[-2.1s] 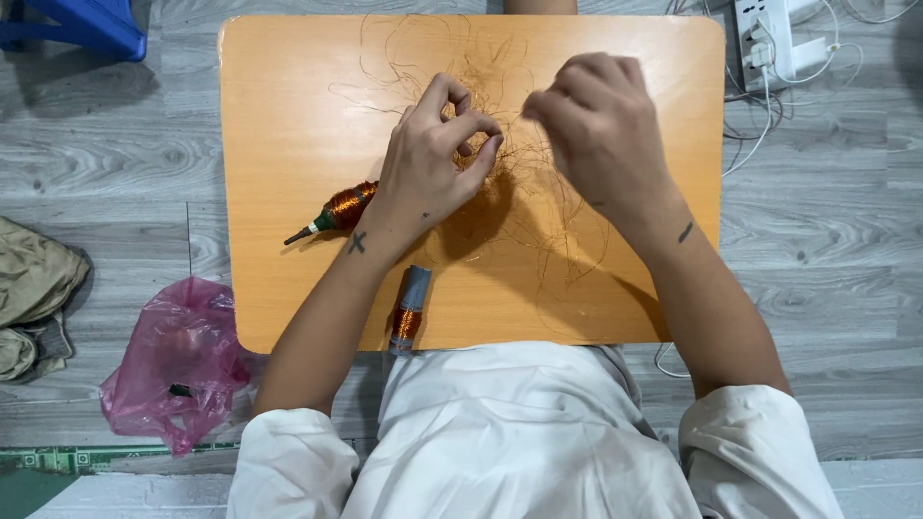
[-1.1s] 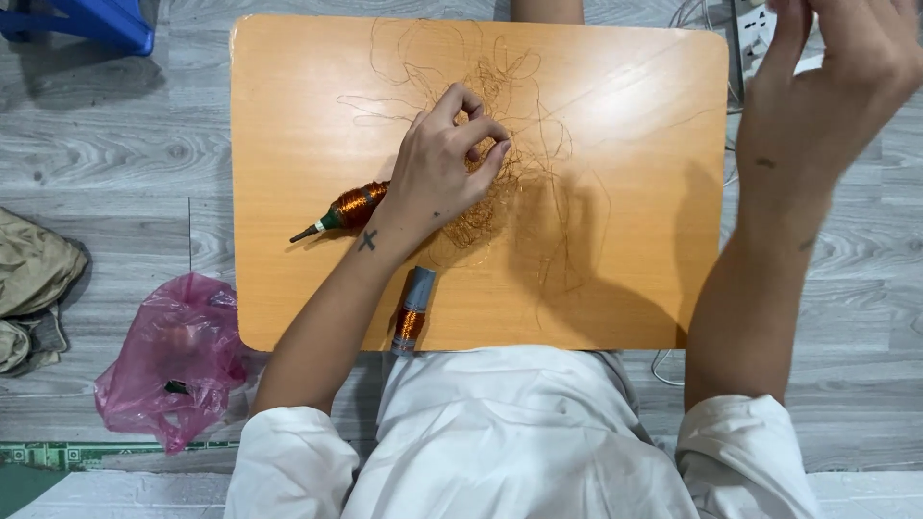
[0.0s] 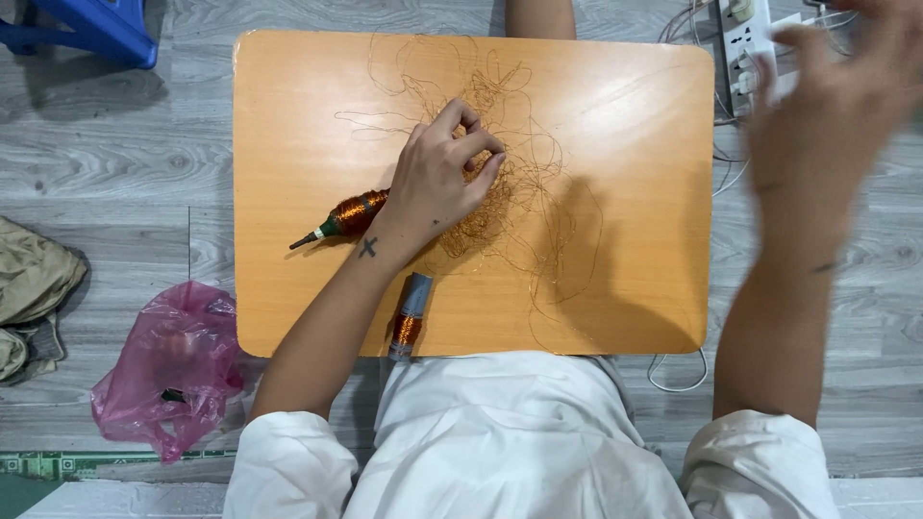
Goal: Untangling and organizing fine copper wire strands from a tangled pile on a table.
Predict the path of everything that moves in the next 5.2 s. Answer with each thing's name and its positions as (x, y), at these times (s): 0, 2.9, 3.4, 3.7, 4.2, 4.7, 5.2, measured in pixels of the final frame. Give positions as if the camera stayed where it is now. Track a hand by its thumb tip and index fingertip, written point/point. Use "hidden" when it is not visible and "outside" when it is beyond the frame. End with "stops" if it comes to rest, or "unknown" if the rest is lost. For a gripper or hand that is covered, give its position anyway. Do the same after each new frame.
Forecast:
left hand: (502, 160)/(495, 155) (494, 152)/(496, 152) (493, 147)/(495, 148) (495, 144)/(494, 147) (494, 148)/(491, 142) (495, 147)/(494, 145) (491, 138)/(491, 142)

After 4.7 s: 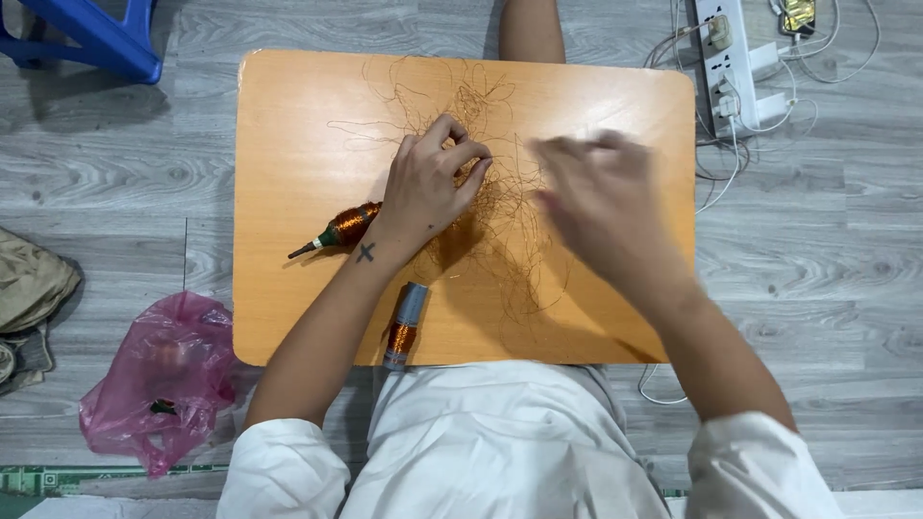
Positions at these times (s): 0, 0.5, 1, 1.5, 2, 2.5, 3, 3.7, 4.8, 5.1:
tangled copper wire: (476, 187) (473, 180) (469, 180) (473, 183) (474, 182) (475, 180) (464, 173) (457, 168) (464, 174) (467, 180)
left hand: (485, 161)/(484, 160) (481, 153)/(481, 157) (478, 155)/(477, 157) (483, 161)/(479, 161) (479, 171)/(490, 157) (524, 199)/(526, 181) (496, 165)/(490, 173) (535, 192)/(533, 183) (476, 170)/(488, 170) (452, 160)/(477, 159)
right hand: (553, 189)/(553, 155) (676, 141)/(673, 150) unknown

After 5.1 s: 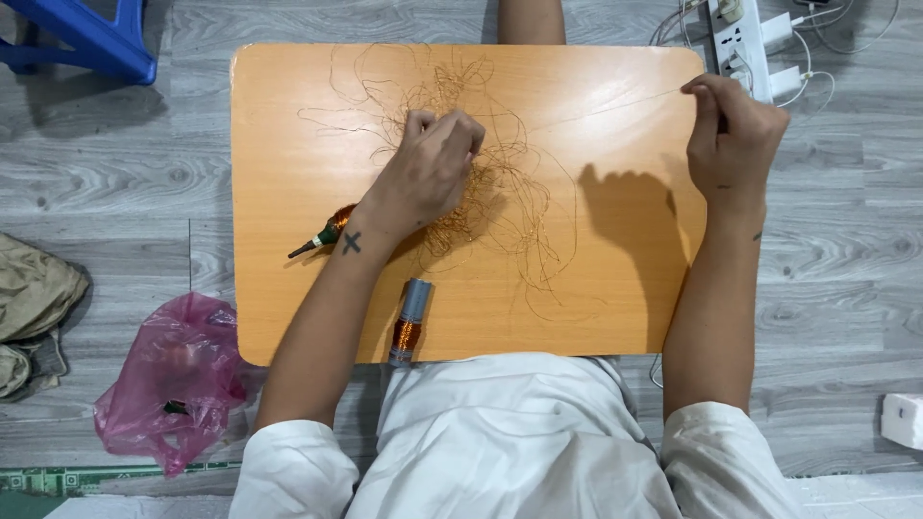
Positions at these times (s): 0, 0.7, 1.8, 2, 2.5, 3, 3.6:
tangled copper wire: (467, 170) (464, 177) (482, 172) (486, 171) (482, 174) stops
left hand: (451, 151)/(476, 149) (457, 152)/(480, 145) (506, 165)/(511, 135) (504, 164)/(507, 127) (498, 163)/(498, 146) (491, 148)/(486, 141) (482, 148)/(480, 138)

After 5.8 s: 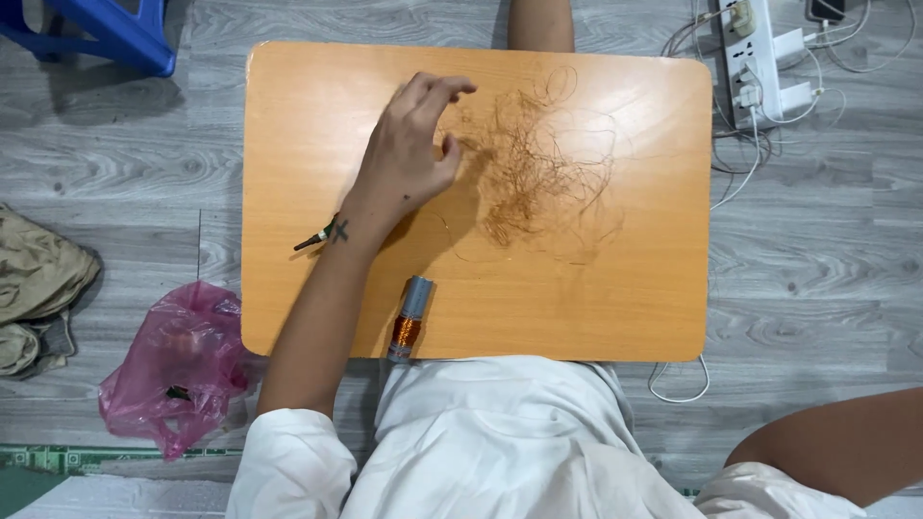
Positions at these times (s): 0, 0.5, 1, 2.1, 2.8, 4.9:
tangled copper wire: hidden (522, 167) (506, 168) (489, 175) (472, 161) (477, 167)
left hand: (450, 136)/(470, 90) (553, 172)/(557, 156) (531, 163)/(536, 164) (514, 147)/(509, 156) (472, 128)/(476, 136) (544, 114)/(524, 145)

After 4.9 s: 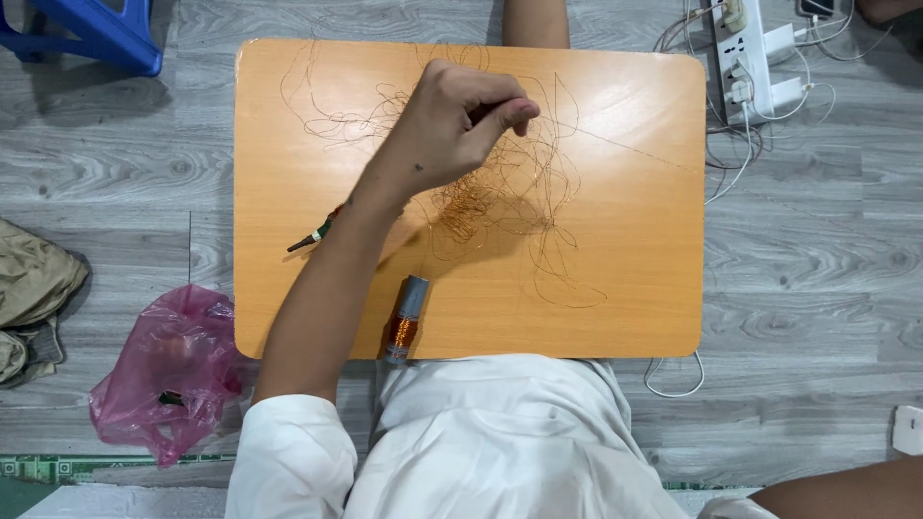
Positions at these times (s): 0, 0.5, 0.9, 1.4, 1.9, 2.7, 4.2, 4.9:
tangled copper wire: (470, 161) (451, 146) (467, 162) (480, 167) (492, 163) (492, 166) (488, 167) (497, 162)
left hand: (537, 106)/(518, 139) (489, 84)/(474, 114) (524, 123)/(517, 149) (553, 168)/(542, 173) (496, 155)/(492, 138) (497, 158)/(499, 149) (484, 158)/(481, 132) (496, 160)/(490, 143)

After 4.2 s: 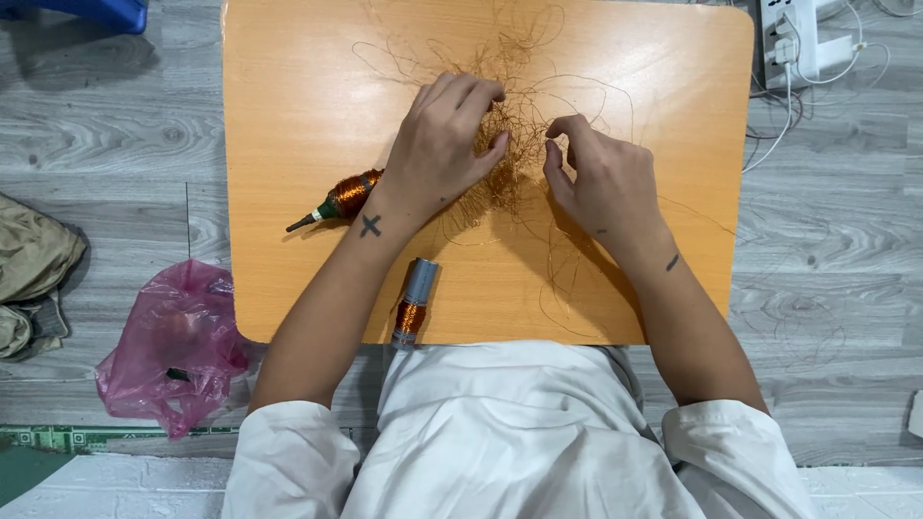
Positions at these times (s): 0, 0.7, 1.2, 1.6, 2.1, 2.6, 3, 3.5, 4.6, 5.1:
left hand: (503, 131)/(501, 102) (517, 133)/(512, 114) (501, 145)/(515, 88) (478, 116)/(487, 88) (491, 136)/(481, 135) (500, 137)/(479, 135) (514, 144)/(485, 121) (496, 135)/(488, 118) (514, 139)/(507, 117) (475, 121)/(510, 119)
right hand: (555, 143)/(556, 136) (556, 133)/(556, 133) (555, 131)/(555, 131) (556, 132)/(559, 130) (563, 132)/(562, 135) (544, 140)/(545, 134) (555, 132)/(553, 130) (560, 128)/(557, 130) (541, 134)/(544, 128) (543, 129)/(548, 132)

